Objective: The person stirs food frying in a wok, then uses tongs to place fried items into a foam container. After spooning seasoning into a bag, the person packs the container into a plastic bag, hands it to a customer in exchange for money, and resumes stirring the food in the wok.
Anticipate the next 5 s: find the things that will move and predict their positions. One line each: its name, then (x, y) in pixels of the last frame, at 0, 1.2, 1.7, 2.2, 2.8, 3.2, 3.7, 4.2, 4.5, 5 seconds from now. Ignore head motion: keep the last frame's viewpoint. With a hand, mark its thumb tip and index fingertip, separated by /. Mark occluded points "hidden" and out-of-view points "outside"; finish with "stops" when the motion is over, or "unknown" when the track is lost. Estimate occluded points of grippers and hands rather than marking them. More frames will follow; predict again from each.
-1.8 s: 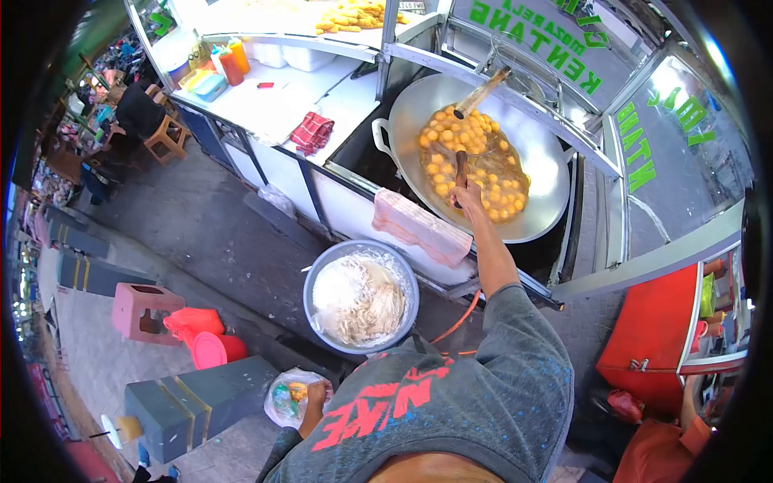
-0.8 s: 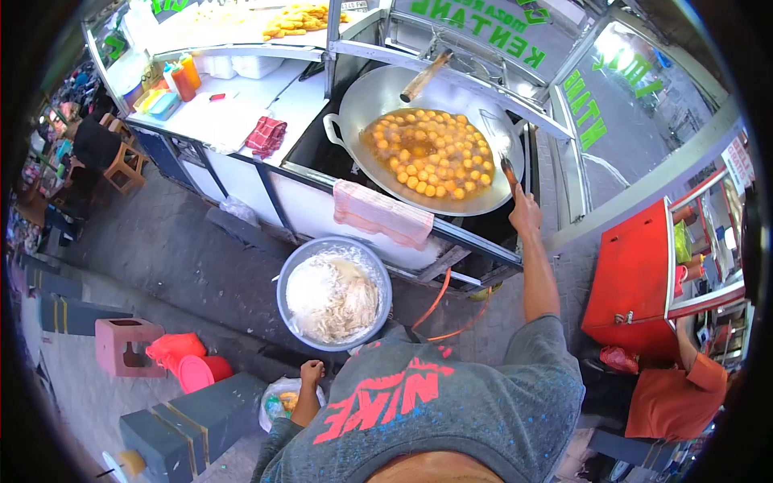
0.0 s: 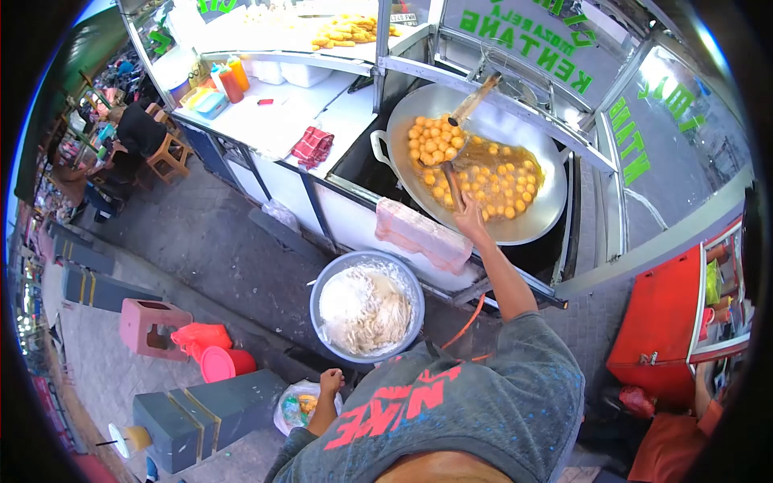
wire skimmer with wooden handle: (446, 164) (558, 175) (507, 181) (449, 162) (523, 208) (504, 184) (443, 164) (497, 219) (540, 190) (458, 156)
left hand: (340, 369)/(341, 369) (350, 371)/(352, 372) (348, 368)/(350, 368) (342, 371)/(344, 376) (345, 368)/(344, 364) (344, 387)/(341, 390) (334, 369)/(342, 377) (347, 370)/(350, 379) stops
right hand: (460, 208)/(463, 188) (574, 225)/(576, 199) (510, 218)/(513, 212) (459, 204)/(459, 190) (539, 272)/(542, 243) (495, 213)/(501, 204) (450, 211)/(453, 193) (527, 285)/(526, 256) (553, 239)/(555, 214) (452, 193)/(453, 187)

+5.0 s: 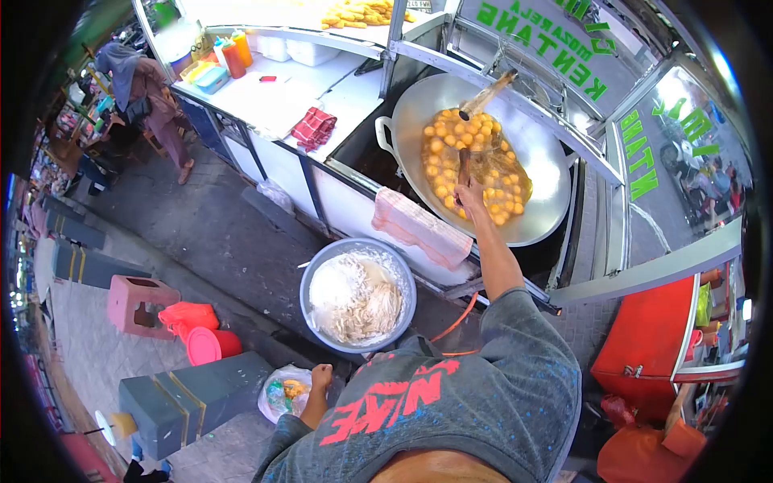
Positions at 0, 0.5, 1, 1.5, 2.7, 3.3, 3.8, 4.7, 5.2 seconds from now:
wire skimmer with wooden handle: (465, 151) (459, 202) (551, 205) (473, 153) (516, 187) (454, 161) (520, 213) (459, 153) (507, 208)
left hand: (330, 364)/(331, 367) (330, 360)/(332, 364) (326, 376)/(329, 383) (325, 379)/(325, 387) (322, 390)/(321, 381) (324, 360)/(327, 369) (336, 368)/(335, 366) (327, 362)/(328, 362) (336, 360)/(337, 370)
right hand: (455, 188)/(457, 183) (484, 264)/(480, 237) (554, 252)/(560, 234) (465, 188)/(468, 187) (508, 220)/(514, 212) (469, 206)/(467, 192) (532, 286)/(536, 258) (465, 197)/(466, 185) (524, 282)/(528, 254)

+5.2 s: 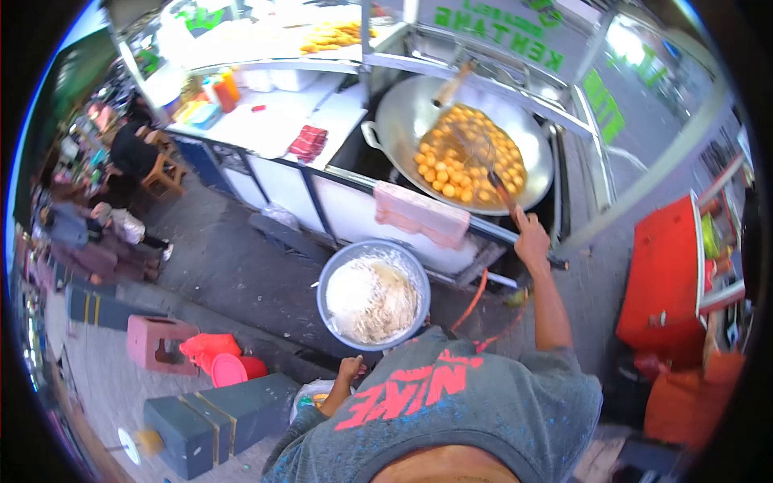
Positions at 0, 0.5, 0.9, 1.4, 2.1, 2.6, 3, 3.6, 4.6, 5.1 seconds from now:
wire skimmer with wooden handle: (492, 174) (494, 162) (441, 136) (472, 191) (526, 104) (500, 75) stops
red checkered cloth: (308, 142) (308, 142) (308, 142) (308, 142) (308, 142) (308, 142) (308, 142) (308, 142) (304, 131) (283, 98)
left hand: (362, 355)/(364, 366) (354, 375)/(358, 379) (350, 362)/(354, 365) (355, 367)/(357, 369) (367, 367)/(371, 371) (367, 394)/(371, 398) (339, 387)/(337, 390) (214, 257)/(231, 244) (217, 302)/(218, 305) (196, 272)/(198, 273)
right hand: (523, 235)/(519, 208) (491, 191)/(493, 187) (449, 169)/(450, 160) (505, 248)/(499, 222) (529, 185)/(541, 162) (505, 96)/(506, 99) (489, 132)/(511, 122) (276, 224)/(279, 222) (308, 139)/(313, 130) (290, 106)/(292, 98)

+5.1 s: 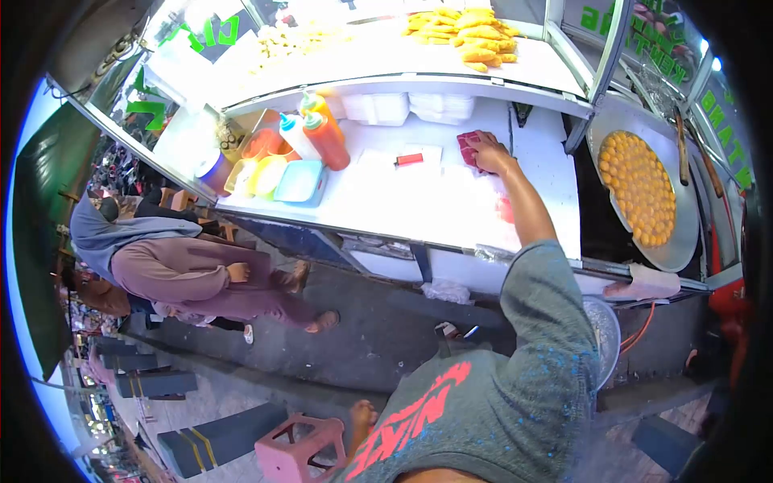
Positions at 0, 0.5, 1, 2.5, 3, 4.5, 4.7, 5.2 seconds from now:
red checkered cloth: (473, 147) (570, 214) (557, 221) stops
left hand: (367, 400)/(369, 399) (362, 369)/(364, 371) (328, 325)/(332, 327) (343, 327)/(340, 333) (340, 332)/(337, 322) (346, 305)/(350, 321) (362, 277)/(379, 287) (360, 277)/(382, 278)
right hand: (477, 156)/(469, 140) (572, 202)/(571, 199) (568, 217)/(567, 209) (344, 288)/(347, 257) (296, 278)/(292, 237) (354, 279)/(351, 271) (328, 308)/(322, 303) (399, 277)/(420, 257)

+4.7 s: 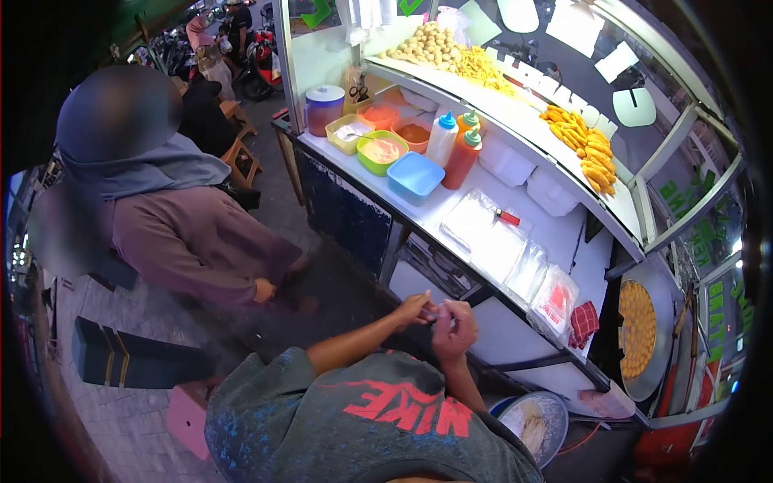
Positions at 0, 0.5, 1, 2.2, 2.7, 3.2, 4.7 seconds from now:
left hand: (428, 291)/(435, 307) (440, 292)/(454, 302) (472, 343)/(470, 359) (435, 128)/(434, 115) (367, 309)/(363, 308) (332, 323)/(331, 332) (482, 208)/(481, 199)
right hand: (447, 308)/(447, 301) (512, 309)/(545, 302) (502, 330)/(533, 320) (476, 305)/(484, 295) (549, 193)/(571, 181) (505, 144)/(505, 138) (520, 173)/(525, 171)

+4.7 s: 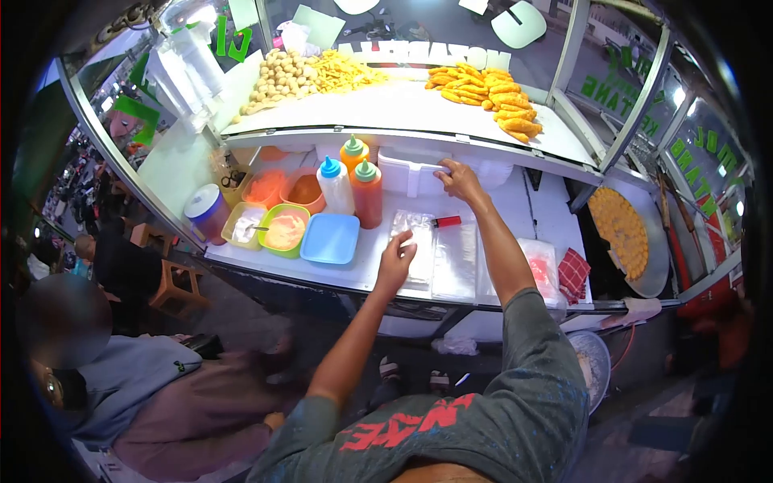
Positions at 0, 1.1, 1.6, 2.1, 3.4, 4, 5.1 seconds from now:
white foam clamshell container: (413, 162) (465, 155) (429, 226) (402, 254) (384, 275) (375, 232) (286, 141)
stack of white foam containers: (412, 178) (442, 210) (430, 189) (421, 173) stops
metal tongs: hidden hidden hidden (542, 190) (542, 190) (527, 186) (554, 110)
left hand: (414, 245)/(409, 232) (440, 246)/(433, 241) (392, 213)/(416, 205) (372, 294)/(380, 282) (392, 318)/(374, 303) (370, 277)/(364, 265) (283, 165)/(294, 150)
right hand: (435, 175)/(439, 168) (516, 188)/(510, 179) (495, 279)/(487, 275) (537, 210)/(538, 200) (560, 218)/(570, 209) (524, 194)/(536, 184) (556, 126)/(561, 106)

